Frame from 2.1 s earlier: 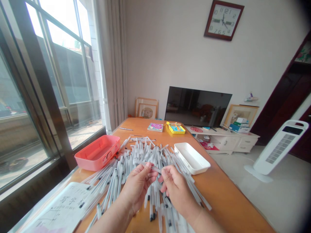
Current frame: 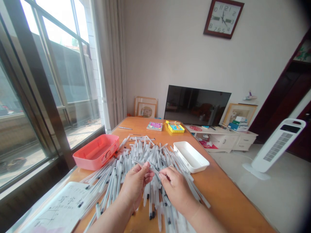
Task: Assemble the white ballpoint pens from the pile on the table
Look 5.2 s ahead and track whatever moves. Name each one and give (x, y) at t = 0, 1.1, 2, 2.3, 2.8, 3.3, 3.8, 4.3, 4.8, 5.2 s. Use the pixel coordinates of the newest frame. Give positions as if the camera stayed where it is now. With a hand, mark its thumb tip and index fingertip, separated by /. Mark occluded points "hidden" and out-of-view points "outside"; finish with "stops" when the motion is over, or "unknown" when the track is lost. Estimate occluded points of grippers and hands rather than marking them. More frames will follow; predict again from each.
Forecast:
left hand: (150, 164)/(148, 169) (154, 174)/(154, 166) (142, 179)/(148, 177) (142, 175)/(147, 170) (151, 182)/(158, 179) unknown
right hand: (163, 175)/(161, 178) (180, 168)/(177, 169) (176, 176)/(173, 172) (170, 172)/(166, 169) (183, 172)/(183, 176) (177, 170)/(179, 173) (170, 167)/(169, 173) (174, 164)/(170, 172) (182, 171)/(183, 172) (184, 172)/(187, 176)

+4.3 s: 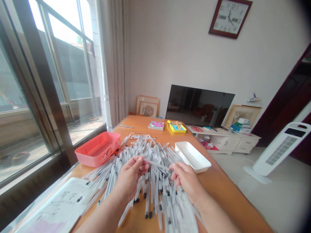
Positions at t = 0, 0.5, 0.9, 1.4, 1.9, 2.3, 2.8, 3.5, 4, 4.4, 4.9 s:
translucent white ballpoint pen: hidden hidden hidden hidden (157, 168) (153, 169) (138, 159) (156, 164) (152, 169) stops
left hand: (144, 158)/(144, 160) (148, 161)/(146, 159) (150, 164)/(150, 161) (152, 186)/(162, 185) (155, 165)/(157, 163) (150, 162)/(153, 164) (141, 154)/(143, 158) (157, 170)/(158, 166) (152, 164)/(153, 168) stops
right hand: (175, 164)/(171, 171) (183, 171)/(184, 173) (185, 173)/(188, 177) (179, 172)/(181, 177) (165, 175)/(164, 182) (160, 176)/(156, 187) (159, 180)/(156, 176) (171, 164)/(169, 177) (160, 176)/(163, 186) (160, 175)/(163, 183) (162, 173)/(162, 182)

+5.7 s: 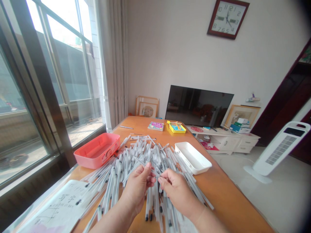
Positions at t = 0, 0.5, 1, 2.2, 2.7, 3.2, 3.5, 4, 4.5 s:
translucent white ballpoint pen: (153, 171) (157, 176) hidden hidden hidden hidden hidden hidden hidden
left hand: (152, 165)/(153, 170) (159, 172)/(155, 183) (160, 186)/(162, 180) unknown
right hand: (160, 178)/(162, 185) (163, 175)/(162, 177) (171, 176)/(172, 177) outside/(161, 226) (163, 174)/(165, 172) (169, 191)/(165, 187) (167, 205)/(163, 204) (154, 183)/(149, 180) (139, 183)/(130, 177)

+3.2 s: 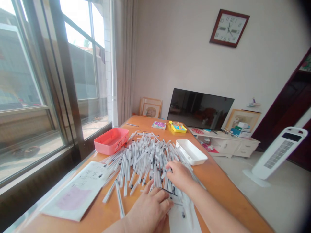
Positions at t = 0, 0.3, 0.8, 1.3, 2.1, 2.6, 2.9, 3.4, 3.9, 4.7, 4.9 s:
left hand: (166, 217)/(174, 210) (166, 215)/(172, 212) (150, 185)/(152, 187) (172, 227)/(172, 213) (166, 221)/(167, 208) (160, 201)/(168, 185) (155, 202)/(165, 182) (156, 181)/(162, 171) (169, 187)/(170, 181) (166, 184)/(166, 181) (165, 185)/(166, 181)
right hand: (171, 173)/(168, 170) (169, 180)/(166, 180) (159, 165)/(155, 163) (147, 165)/(140, 160) (163, 184)/(158, 183) (186, 165)/(183, 164) unknown

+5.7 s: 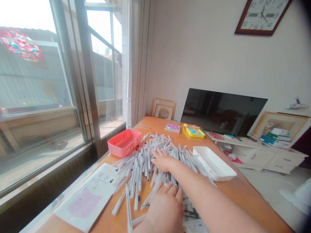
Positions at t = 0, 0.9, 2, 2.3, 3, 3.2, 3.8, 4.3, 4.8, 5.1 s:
translucent white ballpoint pen: hidden hidden hidden hidden (183, 186) (181, 187) (177, 186) stops
right hand: (152, 161)/(152, 151) (171, 160)/(171, 157) (179, 164)/(182, 168) (189, 158)/(191, 163) (202, 192)/(201, 197) (198, 194)/(192, 202) (190, 202)/(184, 206) (191, 205)/(183, 200) (189, 206)/(183, 203) (192, 198)/(187, 212)

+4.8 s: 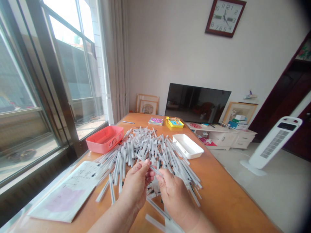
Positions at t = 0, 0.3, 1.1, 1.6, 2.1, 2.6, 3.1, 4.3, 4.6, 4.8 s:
translucent white ballpoint pen: (150, 167) (150, 165) (141, 160) (158, 168) (155, 165) (153, 165) stops
left hand: (151, 161)/(151, 165) (151, 161)/(153, 160) (147, 158)/(149, 158) (156, 169)/(160, 163) (155, 164)/(156, 161) (151, 162)/(152, 163) (151, 162)/(152, 163) (151, 163)/(152, 164) (149, 162)/(149, 165) (149, 161)/(148, 164)
right hand: (160, 177)/(156, 177) (162, 171)/(159, 182) (170, 172)/(166, 166) (171, 169)/(169, 182) (173, 166)/(168, 179) (171, 167)/(165, 178) (168, 168)/(165, 177) (168, 169)/(167, 177) (167, 174)/(167, 176) (168, 173)/(167, 170)

